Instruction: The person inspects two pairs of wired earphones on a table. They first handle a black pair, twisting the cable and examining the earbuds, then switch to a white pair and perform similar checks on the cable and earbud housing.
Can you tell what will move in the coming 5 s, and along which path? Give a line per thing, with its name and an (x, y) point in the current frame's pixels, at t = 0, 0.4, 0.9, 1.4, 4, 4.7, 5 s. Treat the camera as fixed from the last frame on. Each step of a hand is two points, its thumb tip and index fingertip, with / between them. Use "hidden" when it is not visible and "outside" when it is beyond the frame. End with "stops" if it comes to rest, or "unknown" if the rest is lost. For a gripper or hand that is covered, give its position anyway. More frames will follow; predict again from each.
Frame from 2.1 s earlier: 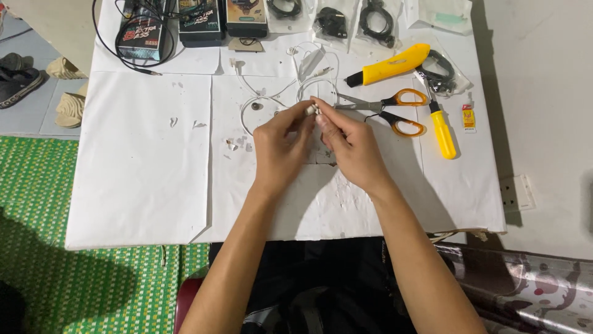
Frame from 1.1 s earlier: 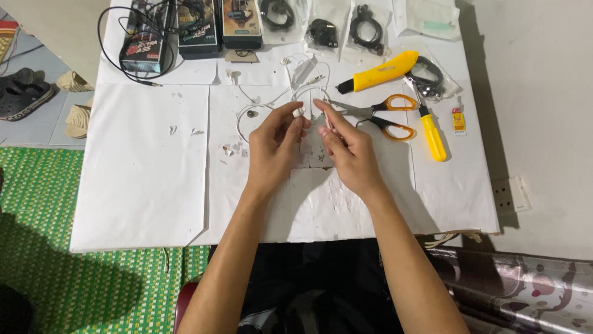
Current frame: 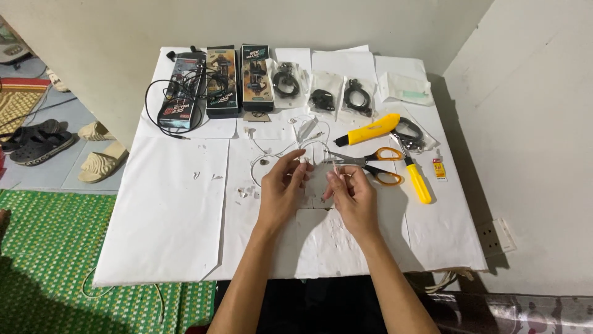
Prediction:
white wired earphones: (303, 161) (305, 162) (308, 162) (306, 164) (311, 139) (302, 132) (301, 133)
small thin pinkish tool: (335, 171) (331, 170) (318, 161) (314, 166) hidden (311, 129) (311, 131)
left hand: (303, 166)/(304, 151) (306, 168)/(307, 156) (307, 170)/(312, 157) (306, 173)/(310, 160) (310, 147)/(316, 136) (303, 137)/(305, 131) (300, 134)/(306, 131)
right hand: (332, 175)/(333, 175) (330, 178)/(327, 173) (322, 167)/(313, 149) (315, 172)/(307, 151) (349, 151)/(326, 143) (316, 136)/(308, 122) (316, 137)/(308, 127)

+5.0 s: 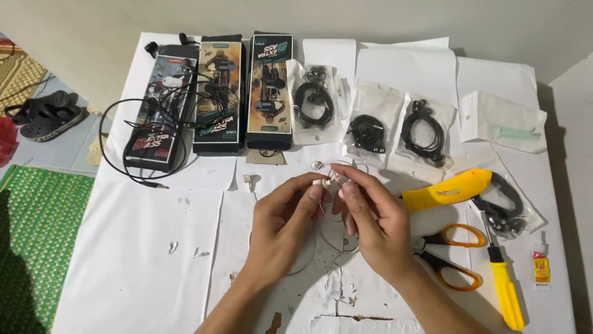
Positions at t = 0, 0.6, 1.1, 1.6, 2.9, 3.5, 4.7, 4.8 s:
white wired earphones: (320, 184) (332, 192) (329, 187) (324, 189) (318, 175) (307, 169) (305, 174) (306, 174)
left hand: (318, 193)/(329, 179) (330, 202)/(340, 188) (328, 200)/(333, 181) (320, 198)/(329, 182) (306, 181)/(319, 163) (308, 181)/(309, 158) (293, 172)/(311, 165) (294, 172)/(310, 164)
right hand: (346, 193)/(333, 170) (351, 193)/(339, 166) (348, 195)/(339, 166) (345, 196)/(334, 177) (347, 187)/(335, 169) (324, 183)/(314, 171) (315, 185)/(300, 182) (311, 186)/(295, 183)

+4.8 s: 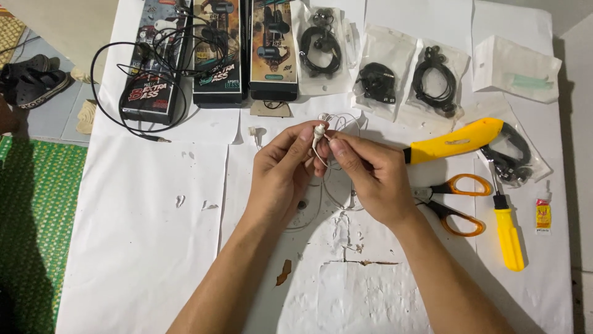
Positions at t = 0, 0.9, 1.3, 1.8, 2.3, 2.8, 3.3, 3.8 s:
small thin pinkish tool: hidden hidden hidden hidden hidden (346, 142) (335, 141) (332, 138)
left hand: (306, 131)/(320, 124) (317, 142)/(324, 126) (322, 146)/(329, 131) (305, 136)/(306, 119) (312, 136)/(319, 119) (337, 152)/(324, 135) (331, 152)/(319, 144) (333, 151)/(321, 146)
right hand: (326, 143)/(308, 141) (331, 146)/(320, 138) (329, 141)/(328, 137) (343, 142)/(333, 147) (337, 140)/(326, 144) (357, 138)/(332, 124) (342, 147)/(325, 126) (338, 147)/(327, 122)

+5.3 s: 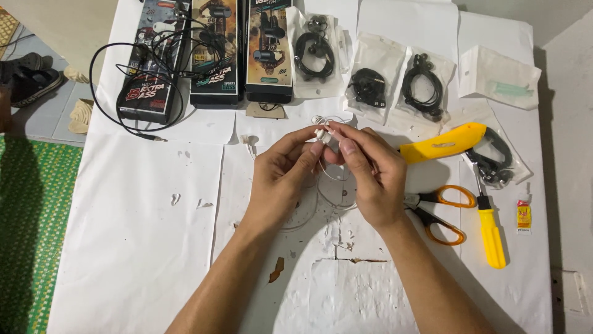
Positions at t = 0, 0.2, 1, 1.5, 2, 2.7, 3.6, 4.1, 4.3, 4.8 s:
left hand: (319, 148)/(324, 127) (321, 150)/(326, 131) (328, 151)/(331, 132) (326, 148)/(329, 129) (325, 149)/(329, 130) (322, 146)/(326, 126) (318, 150)/(326, 129) (319, 150)/(321, 124) (327, 150)/(326, 133) (330, 151)/(327, 159)
right hand: (346, 143)/(331, 125) (343, 143)/(328, 124) (340, 144)/(328, 122) (343, 139)/(327, 122) (343, 140)/(326, 122) (337, 143)/(328, 120) (335, 146)/(336, 116) (345, 147)/(343, 119) (348, 149)/(344, 123) (341, 149)/(337, 130)

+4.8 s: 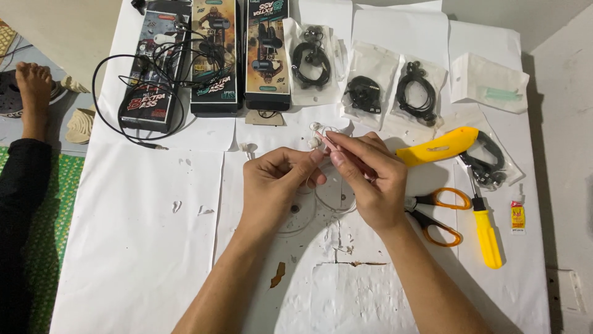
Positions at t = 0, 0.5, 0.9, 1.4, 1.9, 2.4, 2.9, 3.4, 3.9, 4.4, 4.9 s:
white wired earphones: (315, 144) (314, 145) (311, 146) (313, 146) (315, 151) (320, 150) (314, 151) (315, 155) stops
small thin pinkish tool: (328, 144) (327, 146) (322, 147) (324, 155) (323, 157) (322, 158) (321, 158) (324, 157) stops
left hand: (323, 156)/(321, 164) (319, 154)/(327, 165) (317, 155)/(326, 167) (317, 156)/(325, 168) (317, 157)/(324, 168) (318, 160)/(322, 179) (317, 162)/(321, 183) (317, 165)/(314, 190) (319, 165)/(317, 190) stops
right hand: (334, 154)/(329, 135) (335, 156)/(327, 140) (329, 159)/(325, 142) (326, 164)/(323, 148) (327, 164)/(320, 152) (329, 163)/(323, 142) (326, 165)/(314, 144) (331, 162)/(316, 149) stops

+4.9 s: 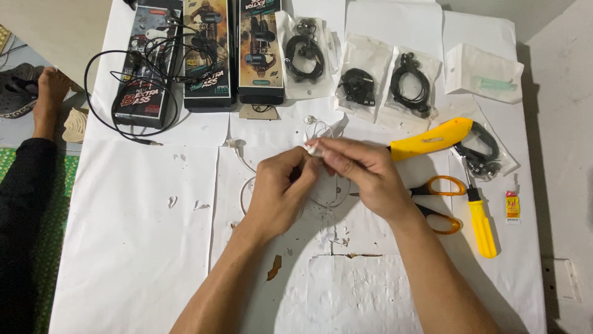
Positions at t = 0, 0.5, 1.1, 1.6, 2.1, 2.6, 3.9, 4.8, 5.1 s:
left hand: (319, 160)/(315, 182) (315, 159)/(310, 184) (315, 157)/(311, 181) (313, 159)/(309, 182) (310, 161)/(306, 184) (314, 165)/(305, 190) (303, 149)/(307, 177) (307, 152)/(306, 180) (302, 149)/(304, 179)

